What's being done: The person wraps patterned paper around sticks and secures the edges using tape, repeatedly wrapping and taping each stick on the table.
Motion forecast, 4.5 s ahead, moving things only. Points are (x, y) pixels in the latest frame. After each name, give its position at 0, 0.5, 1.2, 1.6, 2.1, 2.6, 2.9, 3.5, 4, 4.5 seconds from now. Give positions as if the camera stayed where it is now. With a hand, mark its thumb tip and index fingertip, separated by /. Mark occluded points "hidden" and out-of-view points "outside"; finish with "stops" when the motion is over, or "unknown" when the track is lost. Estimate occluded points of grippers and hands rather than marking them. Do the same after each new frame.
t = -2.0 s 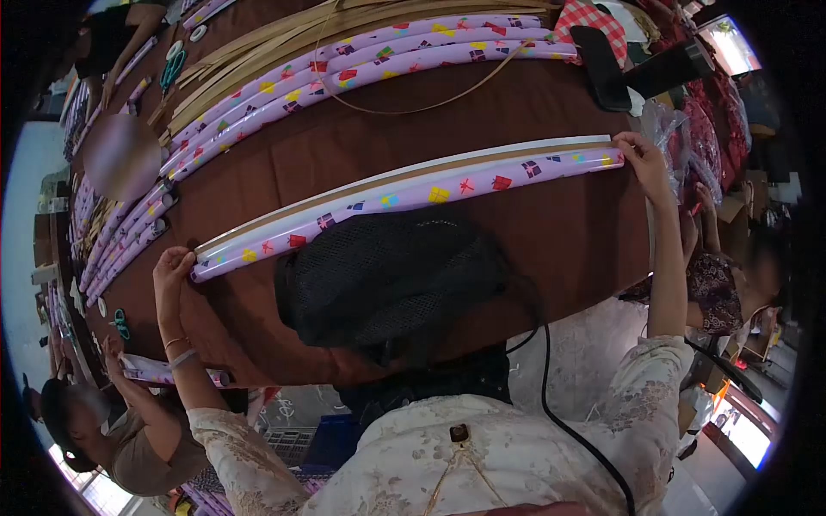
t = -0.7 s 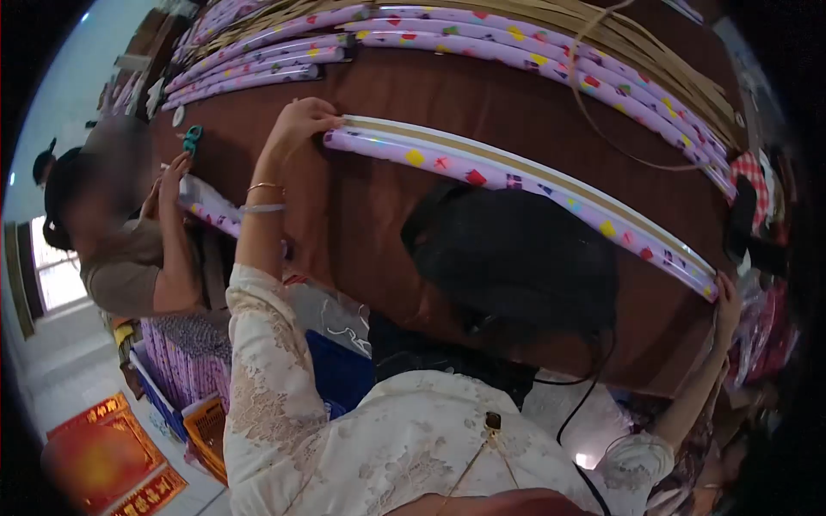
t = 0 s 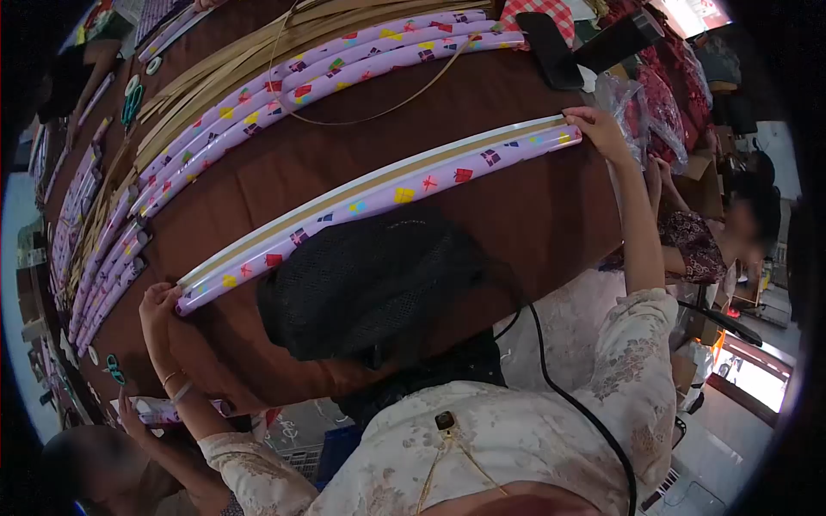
purple patterned wrapping paper roll: (377, 200) (376, 201) (373, 202) (370, 202) (358, 209) (376, 201) (376, 202) (308, 228) (333, 196) (338, 197)
flat tan stick: (372, 183) (370, 185) (370, 189) (371, 189) (361, 194) (372, 186) (371, 185) (299, 214) (283, 226) (283, 226)
left hand: (175, 288)/(169, 284) (173, 287)/(169, 284) (175, 287)/(170, 285) (177, 289)/(171, 287) (176, 286)/(171, 285) (175, 288)/(170, 286) (175, 288)/(170, 286) (180, 287)/(171, 290) (154, 300)/(148, 298) (229, 285)/(216, 263)
right hand: (571, 117)/(567, 111) (570, 117)/(567, 113) (569, 117)/(573, 116) (568, 119)/(573, 116) (568, 119)/(574, 115) (567, 120)/(571, 119) (592, 110)/(592, 107) (548, 149)/(543, 128) (549, 147)/(542, 128) (548, 143)/(540, 121)

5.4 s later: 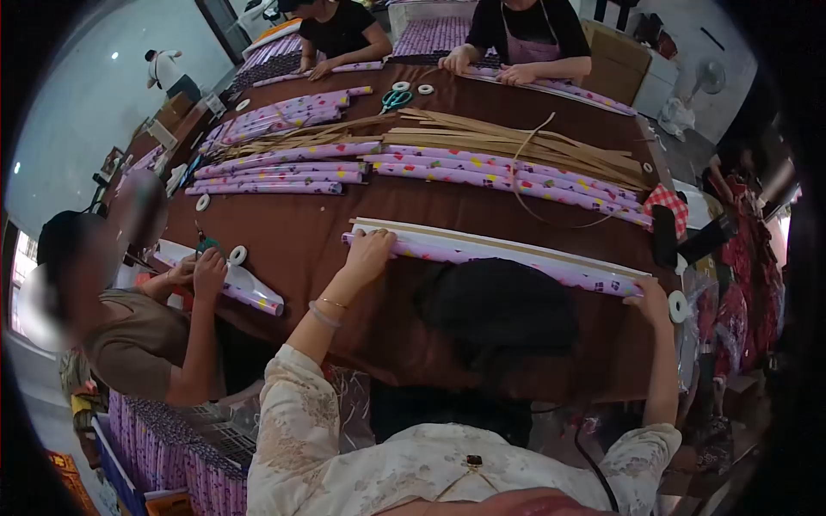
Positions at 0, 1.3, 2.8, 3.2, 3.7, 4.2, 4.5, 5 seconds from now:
purple patterned wrapping paper roll: (501, 259) (513, 257) (502, 255) (505, 256) (526, 261) (535, 264) (538, 264) (540, 252)
flat tan stick: (501, 244) (521, 250) hidden hidden hidden hidden hidden hidden
left hand: (390, 252)/(389, 240) (389, 255)/(390, 241) (393, 254)/(392, 240) (393, 252)/(394, 238) (393, 251)/(398, 231) (391, 249)/(395, 236) (395, 251)/(396, 232) (401, 233)/(407, 215)
right hand: (628, 305)/(637, 283) (629, 293)/(636, 277) (638, 286)/(640, 272) (633, 288)/(635, 273) (633, 290)/(640, 280) (628, 292)/(640, 278) (624, 291)/(639, 274) (638, 267)/(632, 259)

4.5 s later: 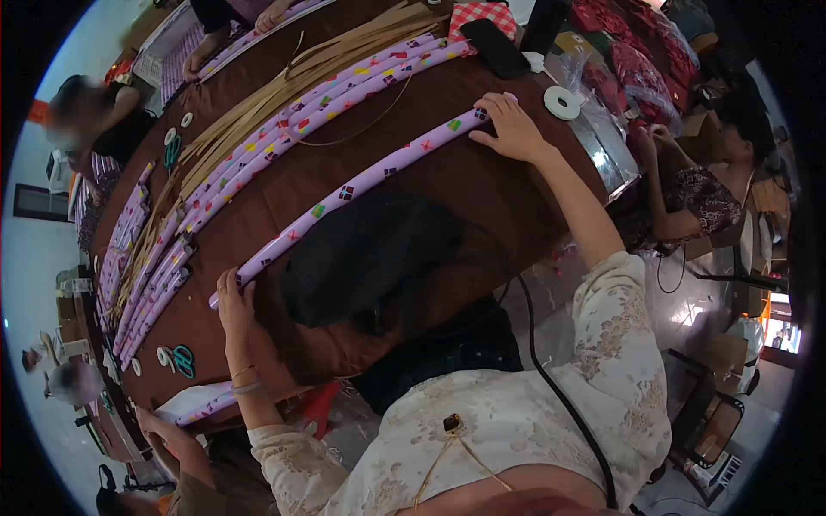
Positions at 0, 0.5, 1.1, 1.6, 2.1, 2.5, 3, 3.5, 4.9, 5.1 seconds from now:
purple patterned wrapping paper roll: (359, 186) (352, 174) (351, 165) (342, 160) (323, 174) (317, 179) (306, 189) stops
left hand: (248, 284)/(236, 270) (237, 268)/(228, 251) (230, 257)/(227, 245) (224, 248)/(225, 245) (226, 247)/(229, 245) (227, 250)/(228, 246) (226, 249)/(227, 245) (278, 222)/(262, 197) (235, 275)/(207, 266) (275, 242)/(264, 232)
right hand: (476, 133)/(479, 105) (471, 100)/(462, 96) (392, 162)/(374, 133) (498, 90)/(504, 63) (394, 158)/(370, 135) (334, 198)/(300, 189) (378, 183)/(342, 180) (413, 132)/(390, 116) (409, 133)/(387, 114) (353, 139)/(347, 129)

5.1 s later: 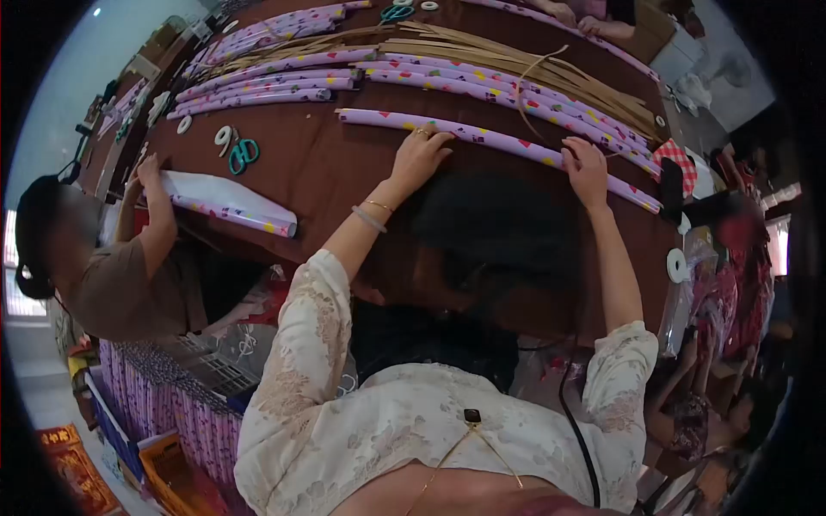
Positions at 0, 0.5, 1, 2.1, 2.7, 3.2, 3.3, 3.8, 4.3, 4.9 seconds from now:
purple patterned wrapping paper roll: (510, 144) (500, 141) (524, 152) (524, 132) (526, 132) (531, 125) (529, 120) (532, 121) (516, 114) (516, 114)
curled thin tan strip: (527, 120) (527, 120) (527, 120) (527, 120) (531, 115) (640, 93) (644, 96) (585, 110) (585, 110) hidden
left hand: (448, 151)/(449, 136) (365, 108)/(333, 117) (366, 111)/(336, 123) (378, 107)/(350, 96) (467, 119)/(456, 106) (472, 112)/(461, 94) (470, 110)/(459, 93) (460, 123)/(453, 104) (387, 262)/(377, 249) (384, 269)/(385, 251)
right hand: (567, 152)/(568, 142) (668, 219)/(679, 225) (658, 223)/(670, 217) (631, 176)/(640, 172) (527, 120)/(531, 119) (611, 99)/(605, 86) (616, 109)/(611, 96) (565, 182)/(559, 172) (594, 186)/(594, 175) (560, 137)/(561, 120)

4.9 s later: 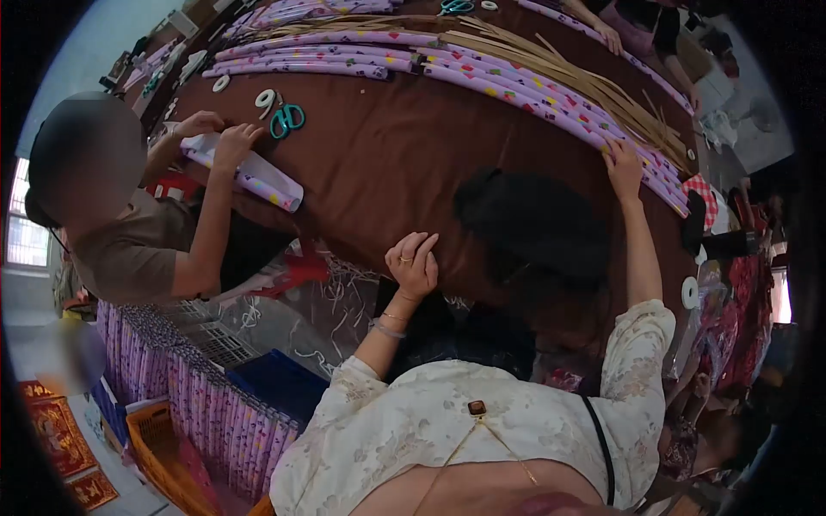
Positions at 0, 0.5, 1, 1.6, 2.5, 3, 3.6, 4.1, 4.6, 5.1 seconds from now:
purple patterned wrapping paper roll: hidden hidden hidden hidden (248, 411) (270, 348) (513, 204) (551, 181) (557, 186) (558, 190)
left hand: (430, 253)/(434, 235) (428, 252)/(435, 237) (357, 287)/(347, 279) (269, 421)/(276, 429) (255, 371)/(251, 366) (455, 330)/(431, 303) (607, 295)/(616, 271) (473, 149)/(483, 138) (468, 161)/(482, 146) (467, 164)/(480, 152)
right hand: (605, 153)/(608, 137) (598, 145)/(601, 135) (415, 294)/(403, 288) (371, 259)/(374, 252) (294, 327)/(280, 325) (376, 343)/(336, 333) (590, 259)/(599, 237) (611, 230)/(616, 217) (610, 234)/(612, 219) (629, 229)/(631, 222)

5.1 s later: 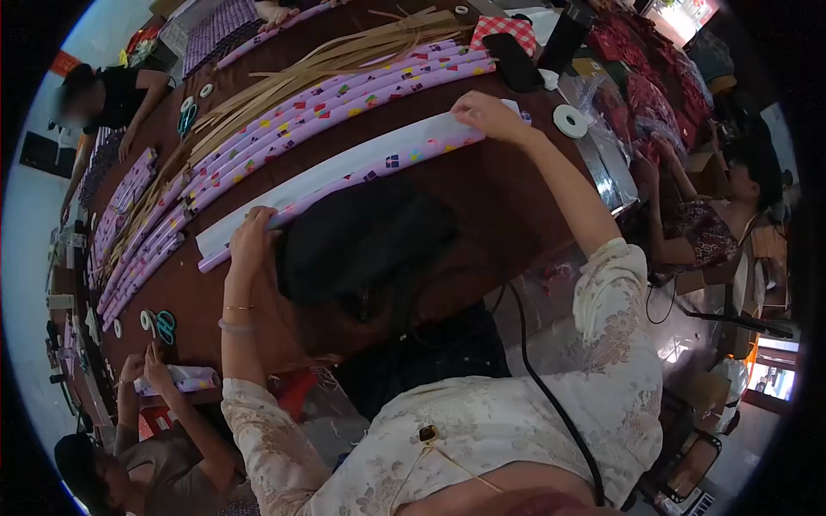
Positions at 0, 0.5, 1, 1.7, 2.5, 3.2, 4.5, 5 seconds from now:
purple patterned wrapping paper roll: (355, 168) (354, 165) (354, 165) (355, 168) (351, 169) (355, 166) (326, 176) (326, 176)
white tape roll: (570, 121) (570, 121) (570, 121) (570, 121) (570, 121) (570, 121) (409, 172) (378, 192)
right hand: (457, 121)/(455, 112) (506, 105)/(509, 104) (517, 97)/(510, 94) (509, 102)/(503, 100) (524, 96)/(519, 85) (520, 125)/(516, 110) (423, 203)/(417, 176) (396, 221)/(385, 194)

